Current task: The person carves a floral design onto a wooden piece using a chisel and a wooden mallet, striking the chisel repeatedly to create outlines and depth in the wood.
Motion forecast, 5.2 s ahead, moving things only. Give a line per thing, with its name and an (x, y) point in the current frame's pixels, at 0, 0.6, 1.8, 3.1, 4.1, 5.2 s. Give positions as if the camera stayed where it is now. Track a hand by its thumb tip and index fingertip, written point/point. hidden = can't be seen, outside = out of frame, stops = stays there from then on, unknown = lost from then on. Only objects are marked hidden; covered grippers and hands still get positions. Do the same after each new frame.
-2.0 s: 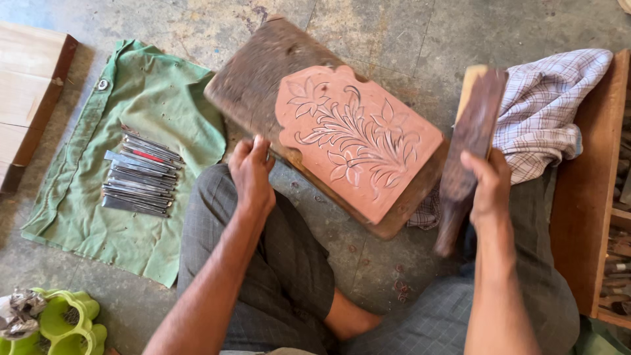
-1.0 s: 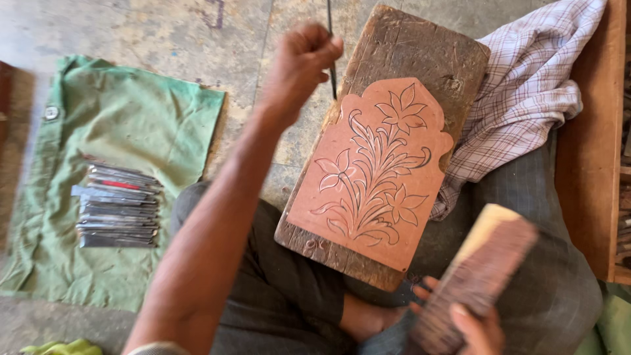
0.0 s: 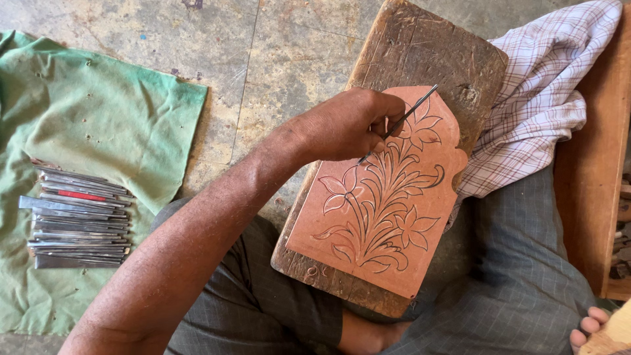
thin metal chisel: (398, 123) (400, 129) (403, 127) (381, 122) (371, 122) (367, 125)
two-tone wooden mallet: (613, 335) (614, 319) (528, 92) (481, 75) (511, 54) (511, 41)
left hand: (389, 146)/(389, 135) (386, 155)/(389, 141) (384, 145)/(389, 141) (372, 144)/(366, 141) (360, 147)/(357, 143) (358, 150)/(361, 144)
right hand: outside/(592, 301) outside/(582, 305) (500, 163)/(558, 73) (488, 137)/(502, 41) (482, 115)/(503, 11) (476, 102)/(489, 2)

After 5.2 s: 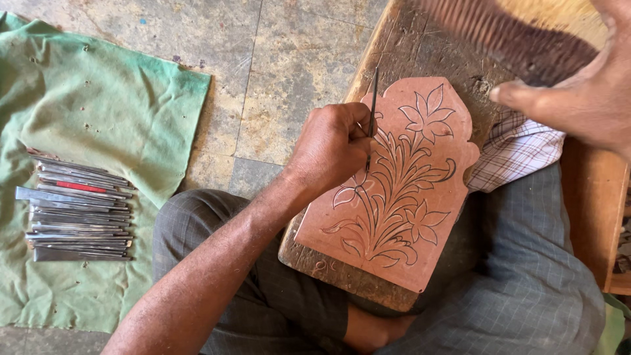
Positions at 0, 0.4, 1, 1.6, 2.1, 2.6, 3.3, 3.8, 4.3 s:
thin metal chisel: (372, 118) (377, 121) (388, 126) (403, 131) (405, 138) (407, 149) (409, 168) (407, 170) (339, 181)
two-tone wooden mallet: (527, 35) (477, 59) (496, 75) (528, 90) (526, 108) (518, 138) (506, 183) (496, 197) (558, 320)
left hand: (362, 144)/(365, 138) (364, 144)/(368, 140) (382, 152)/(376, 146) (386, 159)/(381, 151) (389, 163)/(386, 156) (390, 169)/(390, 160) (389, 176)/(390, 175) (379, 177)/(378, 178) (346, 187)/(348, 169)
right hand: (488, 97)/outside (505, 127)/(505, 28) (499, 146)/(515, 47) (508, 151)/(563, 63) (498, 169)/(561, 87) (486, 200)/(546, 128) (471, 235)/(536, 182) (454, 241)/(511, 198) (578, 296)/(556, 267)

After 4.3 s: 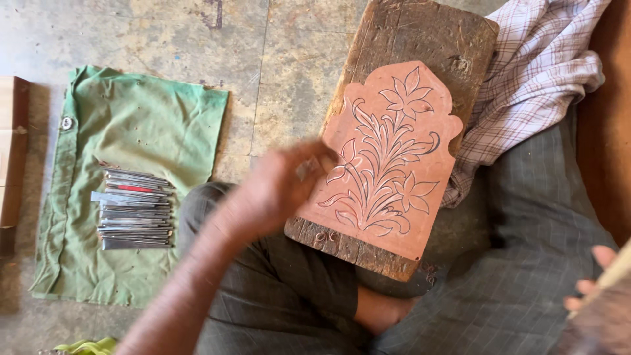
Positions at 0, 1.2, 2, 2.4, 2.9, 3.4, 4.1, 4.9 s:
thin metal chisel: (320, 166) (406, 167) (403, 173) (402, 158) (388, 141) (371, 132) (346, 128) (329, 143)
two-tone wooden mallet: (603, 314) (609, 308) (498, 198) (523, 169) (494, 118) (458, 83) (408, 62) (348, 72)
left hand: (325, 170)/(330, 155) (379, 166)/(392, 172) (379, 172)/(389, 176) (375, 160)/(386, 165) (361, 149)/(377, 150) (351, 145)/(362, 145) (339, 149)/(342, 149) (328, 154)/(329, 146)
right hand: (626, 286)/(595, 253) (623, 301)/(598, 267) (440, 249)/(532, 206) (452, 226)/(542, 176) (452, 191)/(520, 109) (444, 155)/(470, 55) (426, 125)/(415, 24) (398, 110)/(345, 30)

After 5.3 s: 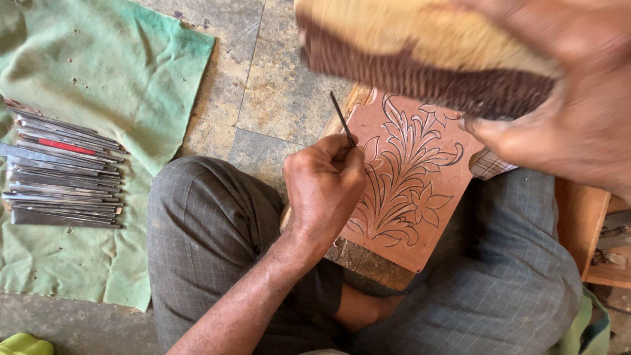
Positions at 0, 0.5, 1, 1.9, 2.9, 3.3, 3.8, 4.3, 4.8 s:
thin metal chisel: (350, 136) (303, 166) (332, 152) (337, 145) (350, 143) (353, 138) (355, 140) (355, 137) (360, 137)
two-tone wooden mallet: (429, 54) (455, 88) (430, 105) (359, 55) (390, 62) (420, 51) (413, 65) (439, 51) (445, 56)
left hand: (355, 150)/(355, 140) (329, 175)/(314, 167) (348, 158)/(336, 165) (350, 155)/(342, 156) (358, 155)/(354, 145) (361, 156)/(357, 148) (360, 155)/(356, 153) (361, 155)/(361, 146) (361, 157)/(363, 146)
right hand: (465, 114)/outside (487, 159)/(488, 37) (474, 179)/(454, 63) (429, 124)/(380, 25) (448, 113)/(427, 19) (446, 115)/(437, 20) (458, 124)/(445, 26) (457, 113)/(459, 23) (474, 114)/(462, 20)

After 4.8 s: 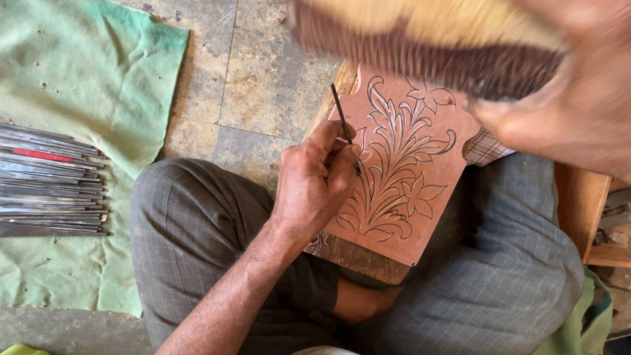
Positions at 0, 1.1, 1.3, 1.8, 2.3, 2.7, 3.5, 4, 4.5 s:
thin metal chisel: (346, 129) (353, 133) (355, 130) (359, 130) (358, 132) (364, 134) (366, 138) (372, 140) (377, 145)
two-tone wooden mallet: (429, 41) (434, 57) (495, 33) (462, 55) (452, 62) (470, 65) (471, 73) (522, 63) (491, 85)
left hand: (348, 149)/(349, 139) (361, 154)/(356, 144) (361, 153)/(356, 144) (360, 153)/(360, 145) (362, 154)/(359, 147) (360, 159)/(364, 148) (362, 162)/(366, 151) (366, 163)/(367, 155) (373, 168)/(372, 159)
right hand: (461, 102)/(445, 1) (482, 114)/(473, 11) (474, 95)/(507, 2) (488, 112)/(500, 29) (478, 121)/(507, 23) (492, 122)/(493, 41) (488, 140)/(499, 53) (477, 127)/(482, 82) (497, 148)/(517, 55)

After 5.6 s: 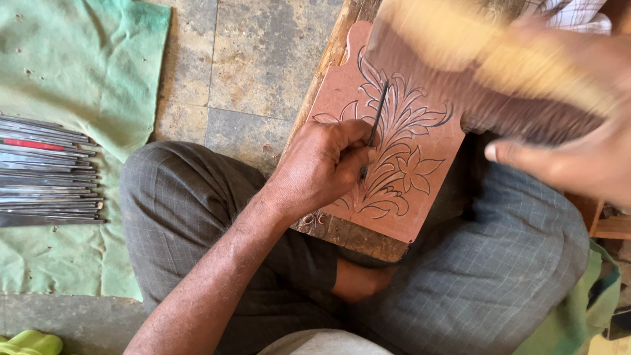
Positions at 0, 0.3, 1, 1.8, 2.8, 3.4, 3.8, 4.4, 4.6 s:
worn dark wooden base board: (391, 96) (391, 96) (391, 96) (405, 93) (390, 99) stops
thin metal chisel: (375, 129) (377, 135) (336, 171) (392, 249) (297, 115) (300, 118) (302, 113) (310, 105) (313, 101)
two-tone wooden mallet: (493, 71) (493, 76) outside (623, 256) (578, 269) (419, 31) outside outside outside
left hand: (374, 152)/(370, 147) (375, 153)/(371, 149) (337, 190)/(334, 182) (379, 270)/(372, 264) (316, 116)/(305, 121) (321, 120)/(312, 128) (319, 116)/(313, 122) (326, 114)/(319, 109) (328, 112)/(321, 106)
right hand: (496, 140)/(511, 45) (497, 145)/(516, 37) (577, 231)/(626, 132) outside/(627, 225) (614, 236)/(575, 229) (451, 117)/outside (404, 58)/outside (415, 37)/outside (421, 33)/outside

